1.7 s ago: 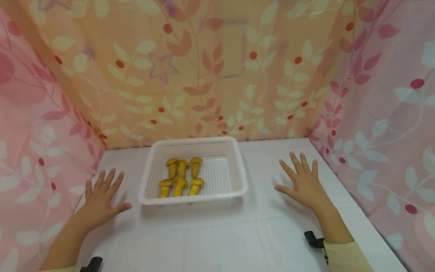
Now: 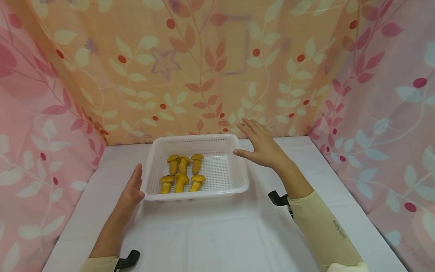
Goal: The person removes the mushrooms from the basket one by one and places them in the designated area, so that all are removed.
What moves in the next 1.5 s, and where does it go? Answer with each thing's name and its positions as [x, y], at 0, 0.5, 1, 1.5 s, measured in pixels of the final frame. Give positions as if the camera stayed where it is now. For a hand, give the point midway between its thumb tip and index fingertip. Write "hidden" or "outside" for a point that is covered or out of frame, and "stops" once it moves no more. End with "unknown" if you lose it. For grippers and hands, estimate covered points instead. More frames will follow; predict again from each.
left hand: [142, 177] [147, 181] stops
right hand: [235, 138] [211, 130] [187, 131] [172, 140]

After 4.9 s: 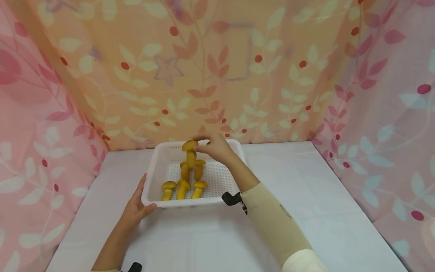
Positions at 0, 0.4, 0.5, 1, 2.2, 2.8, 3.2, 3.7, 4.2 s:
yellow mushroom: [190, 153] [214, 158] [221, 160] [239, 163] [258, 167] [256, 172] stops
right hand: [192, 144] [216, 149] [224, 152] [244, 156] [260, 159] [258, 165] [257, 165] [259, 164] [263, 156]

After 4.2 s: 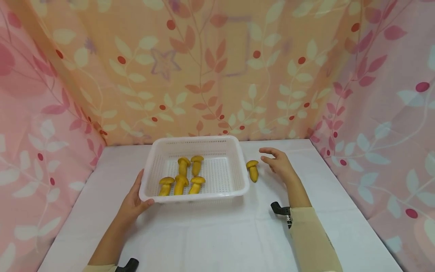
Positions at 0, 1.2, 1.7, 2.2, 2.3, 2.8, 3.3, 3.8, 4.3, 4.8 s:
yellow mushroom: [183, 166] [183, 166] [183, 166] [183, 166] [183, 166] [183, 166] [182, 166] [181, 167] [178, 157] [183, 150]
right hand: [260, 153] [223, 120] [189, 138] [183, 151] [183, 152] [184, 158] [183, 160] [181, 161] [178, 150] [184, 142]

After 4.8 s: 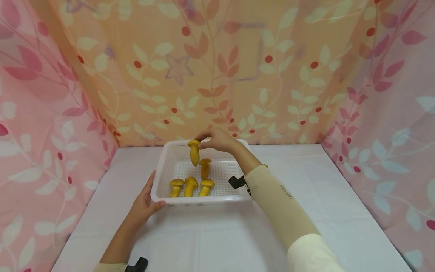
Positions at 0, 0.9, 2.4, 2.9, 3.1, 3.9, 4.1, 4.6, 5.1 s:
yellow mushroom: [194, 152] [226, 149] [278, 160] [283, 166] [283, 170] stops
right hand: [195, 145] [230, 141] [281, 153] [284, 158] [283, 161] [281, 164] [280, 164] [282, 164] [276, 144]

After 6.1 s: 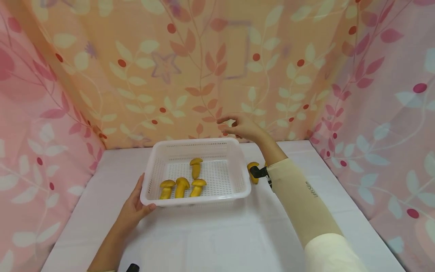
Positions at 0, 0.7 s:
right hand: [219, 127] [199, 141]

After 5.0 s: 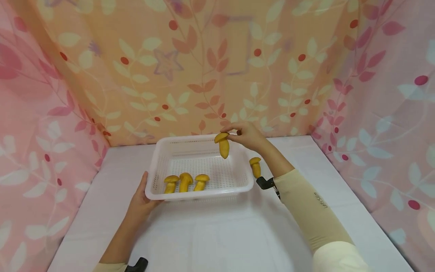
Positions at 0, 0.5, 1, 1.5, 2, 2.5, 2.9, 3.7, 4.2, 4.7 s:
yellow mushroom: [223, 145] [249, 145] [274, 144] [288, 149] [291, 153] [293, 160] [295, 163] stops
right hand: [223, 135] [249, 134] [276, 134] [290, 140] [293, 145] [294, 153] [295, 155] [286, 140] [255, 145] [228, 153]

